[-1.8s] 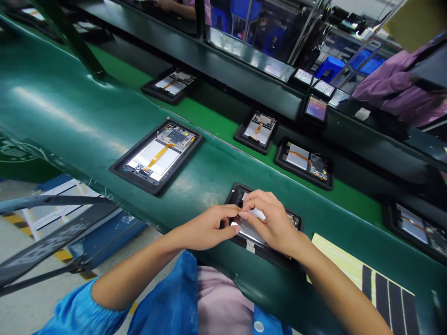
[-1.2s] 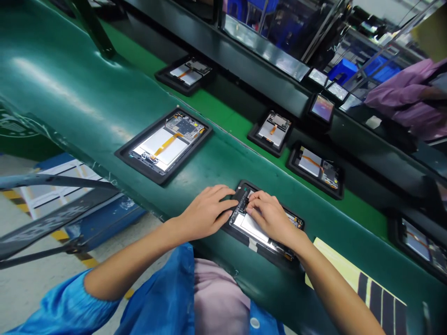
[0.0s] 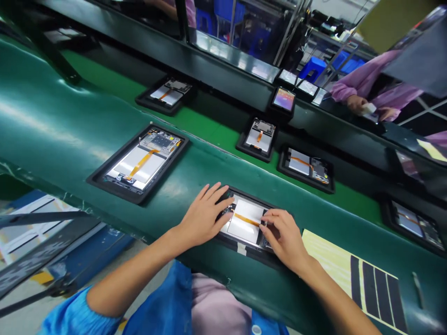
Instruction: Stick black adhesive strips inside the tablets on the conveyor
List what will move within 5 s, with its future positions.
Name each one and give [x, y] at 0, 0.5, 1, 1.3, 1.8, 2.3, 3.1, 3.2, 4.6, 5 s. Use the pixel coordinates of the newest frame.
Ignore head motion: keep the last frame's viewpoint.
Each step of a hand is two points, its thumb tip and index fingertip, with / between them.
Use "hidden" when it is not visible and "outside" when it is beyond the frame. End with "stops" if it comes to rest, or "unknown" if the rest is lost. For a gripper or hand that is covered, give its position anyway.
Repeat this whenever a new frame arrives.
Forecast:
open black tablet with white tape tab: [248, 226] [252, 225] [252, 224] [247, 217] [274, 153] [278, 150] stops
open black tablet with red side button: [258, 138] [258, 138] [264, 141] [257, 134] [230, 135] [253, 216] [254, 221] [255, 223] stops
left hand: [229, 212]/[234, 201] [254, 161]/[255, 155] [256, 155]/[255, 149] [250, 139]/[245, 135] [197, 145]/[184, 141] [224, 191]/[224, 185] [231, 205]/[231, 208] [234, 207]/[232, 209] [227, 203]/[229, 208] [233, 206]/[241, 185]
right hand: [264, 226]/[261, 222] [263, 260]/[260, 249] [263, 262]/[268, 260] [261, 252]/[265, 250] [272, 171]/[272, 162] [299, 215]/[293, 203] [262, 226]/[257, 216] [253, 220]/[250, 212] [249, 215]/[246, 217] [250, 214]/[246, 216]

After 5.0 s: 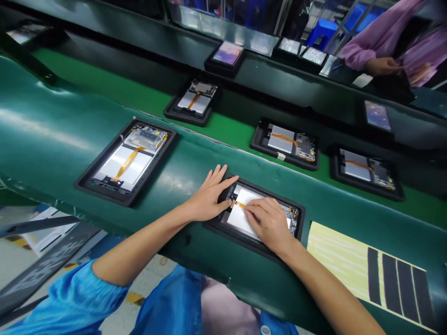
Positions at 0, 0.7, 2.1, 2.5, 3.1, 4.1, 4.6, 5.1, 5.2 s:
open black tablet with red side button: [257, 218] [257, 218] [197, 149] [67, 133] [57, 135] stops
open black tablet with orange ribbon cable: [193, 100] [193, 100] [193, 100] [193, 100] [193, 100] [237, 137] [246, 186] [256, 212] [256, 211]
left hand: [229, 201]/[238, 177] [230, 201]/[240, 177] [122, 158]/[111, 153] outside [195, 152]/[196, 149] [233, 162]/[233, 162] [200, 210]/[204, 215] [212, 213]/[213, 214] [217, 204]/[216, 206]
right hand: [247, 209]/[243, 211] [247, 210]/[243, 212] [278, 227]/[274, 230] [256, 218]/[254, 216] [252, 216]/[247, 215] [267, 212]/[261, 210] [271, 214]/[270, 212] [269, 253]/[269, 247] [260, 236]/[258, 233]

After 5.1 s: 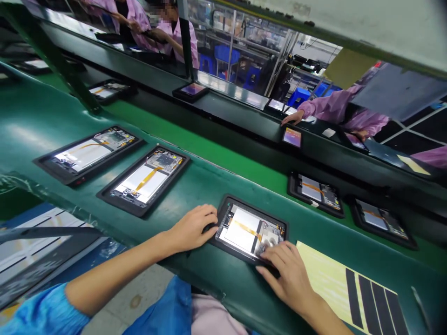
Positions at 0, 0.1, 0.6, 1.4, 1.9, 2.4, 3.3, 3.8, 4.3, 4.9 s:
open black tablet with orange ribbon cable: [250, 232] [251, 233] [250, 234] [244, 224] [238, 219] [235, 215] [233, 208] [231, 206] stops
left hand: [215, 227]/[214, 228] [219, 220]/[218, 222] [229, 218]/[227, 219] [223, 235]/[232, 221] [222, 234]/[231, 222] [220, 236]/[230, 222] stops
right hand: [262, 265]/[262, 259] [254, 248]/[253, 246] [241, 226]/[239, 225] [236, 234]/[234, 224] [235, 236]/[233, 224] [237, 227]/[235, 226] [238, 226]/[236, 228] [237, 226]/[235, 228] [237, 226]/[235, 227] [236, 233]/[233, 224]

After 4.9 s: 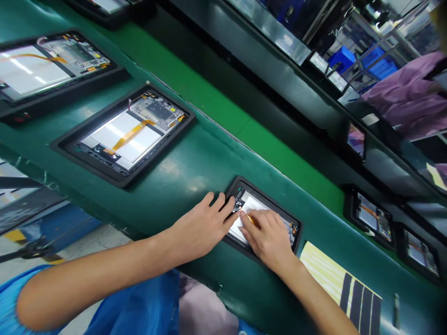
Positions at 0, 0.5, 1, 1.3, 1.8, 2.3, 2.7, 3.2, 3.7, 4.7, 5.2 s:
open black tablet with orange ribbon cable: [263, 221] [261, 220] [261, 221] [260, 220] [259, 222] [258, 222] [257, 225] [257, 227] [257, 228] [259, 227] [260, 230]
left hand: [224, 227]/[239, 211] [225, 224]/[235, 211] [226, 224]/[236, 211] [227, 224]/[236, 213] [226, 224]/[236, 213] [224, 224]/[238, 211] [225, 225]/[238, 211] [224, 227]/[238, 211] [223, 228]/[239, 212] [219, 227]/[238, 213] [225, 217]/[239, 212]
right hand: [243, 226]/[241, 214] [240, 229]/[238, 214] [241, 229]/[238, 214] [240, 233]/[235, 215] [241, 232]/[234, 214] [250, 222]/[242, 208] [245, 204]/[243, 203] [242, 207]/[246, 204] [243, 207]/[247, 205] [246, 203]/[247, 201] [247, 203]/[247, 200]

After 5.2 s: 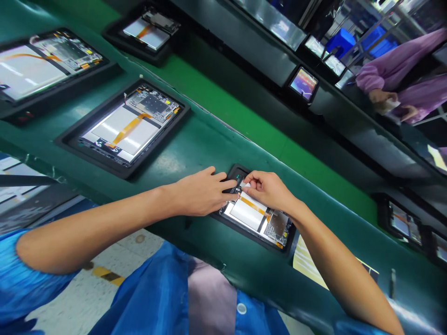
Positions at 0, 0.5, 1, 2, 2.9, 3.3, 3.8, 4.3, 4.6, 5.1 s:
small black adhesive strip: hidden hidden [182, 222] [184, 224] [196, 250] [206, 248] [247, 209] [235, 196] [237, 193] [237, 191]
left hand: [225, 202]/[238, 198] [199, 186]/[211, 179] [168, 230]/[174, 229] [180, 229]/[185, 231] [195, 256]/[193, 261] [204, 253]/[202, 264] [203, 245]/[210, 242] [223, 231]/[230, 215] [230, 238]/[237, 218] [233, 235]/[242, 212]
right hand: [245, 189]/[246, 186] [243, 185]/[246, 186] [236, 203]/[236, 206] [229, 228]/[229, 232] [211, 243]/[209, 240] [209, 248]/[213, 251] [251, 208]/[251, 215] [240, 198]/[239, 202] [242, 195]/[240, 198] [243, 192]/[241, 191]

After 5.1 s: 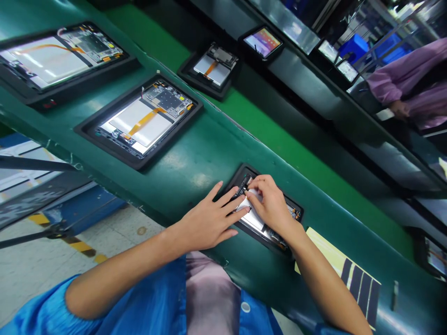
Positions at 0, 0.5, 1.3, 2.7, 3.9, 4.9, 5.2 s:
open black tablet with orange ribbon cable: [264, 209] [264, 210] [301, 156] [365, 159] stops
open black tablet with orange ribbon cable: [212, 68] [212, 68] [212, 68] [283, 118] [275, 212] [281, 206] [284, 205]
left hand: [237, 233]/[248, 211] [246, 231]/[258, 205] [195, 196]/[202, 175] [252, 145]/[274, 133] [230, 176]/[241, 159] [239, 184]/[243, 179] [234, 196]/[245, 187]
right hand: [250, 192]/[248, 190] [276, 212]/[276, 203] [294, 175]/[299, 167] [291, 172]/[291, 164] [292, 231]/[303, 214] [245, 204]/[245, 189] [245, 205]/[246, 190]

